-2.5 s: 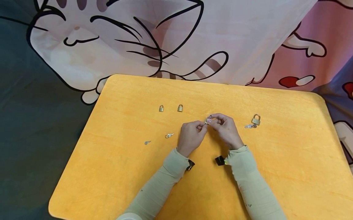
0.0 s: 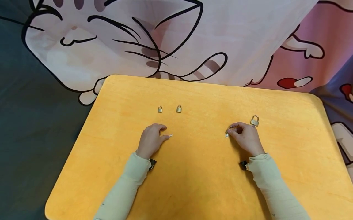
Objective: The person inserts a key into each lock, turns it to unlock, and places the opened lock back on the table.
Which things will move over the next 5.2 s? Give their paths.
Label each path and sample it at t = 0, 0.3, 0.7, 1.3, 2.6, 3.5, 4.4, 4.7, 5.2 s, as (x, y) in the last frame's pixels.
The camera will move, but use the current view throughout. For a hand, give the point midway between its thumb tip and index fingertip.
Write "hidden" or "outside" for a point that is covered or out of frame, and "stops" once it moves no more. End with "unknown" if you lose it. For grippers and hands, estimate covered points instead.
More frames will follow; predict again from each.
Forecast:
small brass padlock: (179, 109) (179, 109) (179, 109) (179, 109) (181, 112) (200, 118) (201, 121) stops
silver key with ring: (170, 136) (168, 137) (168, 137) (169, 137) (176, 128) (194, 126) (197, 127) stops
left hand: (168, 133) (168, 136) (168, 138) (167, 138) (174, 130) (193, 126) (196, 127) stops
right hand: (230, 129) (231, 129) (226, 121) (191, 108) (181, 110) (201, 117) (202, 120) stops

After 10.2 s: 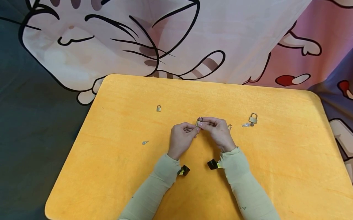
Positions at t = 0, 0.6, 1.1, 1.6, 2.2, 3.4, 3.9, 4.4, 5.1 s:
small brass padlock: (199, 122) (199, 122) (199, 122) (200, 122) (200, 123) (219, 114) (222, 112) stops
silver key with ring: (196, 127) (197, 127) (197, 127) (197, 127) (198, 127) (216, 120) (219, 117) stops
left hand: (199, 129) (199, 129) (198, 129) (198, 130) (199, 129) (177, 124) (153, 129) (143, 136) (144, 143)
right hand: (198, 122) (198, 121) (198, 121) (199, 122) (199, 122) (218, 112) (222, 111) (223, 110) (180, 103)

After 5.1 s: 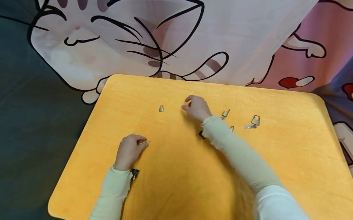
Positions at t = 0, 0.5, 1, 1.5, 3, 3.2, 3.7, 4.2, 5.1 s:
tiny brass padlock: (162, 109) (161, 109) (161, 109) (179, 112) (197, 121) stops
small silver key: (147, 142) (148, 143) (152, 137) (165, 126) (192, 124) stops
left hand: (146, 143) (147, 145) (151, 139) (164, 128) (190, 125) stops
right hand: (183, 104) (161, 110) (160, 110) (177, 111) (197, 121) stops

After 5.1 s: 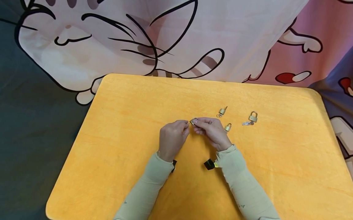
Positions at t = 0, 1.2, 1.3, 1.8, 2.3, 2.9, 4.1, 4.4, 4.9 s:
left hand: (186, 126) (193, 129) stops

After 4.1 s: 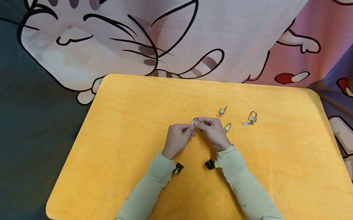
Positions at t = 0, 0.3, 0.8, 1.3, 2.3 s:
tiny brass padlock: (194, 122) (194, 122) (193, 122) (193, 121) (201, 111)
small silver key: (192, 126) (192, 126) (191, 126) (190, 124) (201, 116)
right hand: (194, 121) (194, 121) (193, 121) (193, 121) (202, 112)

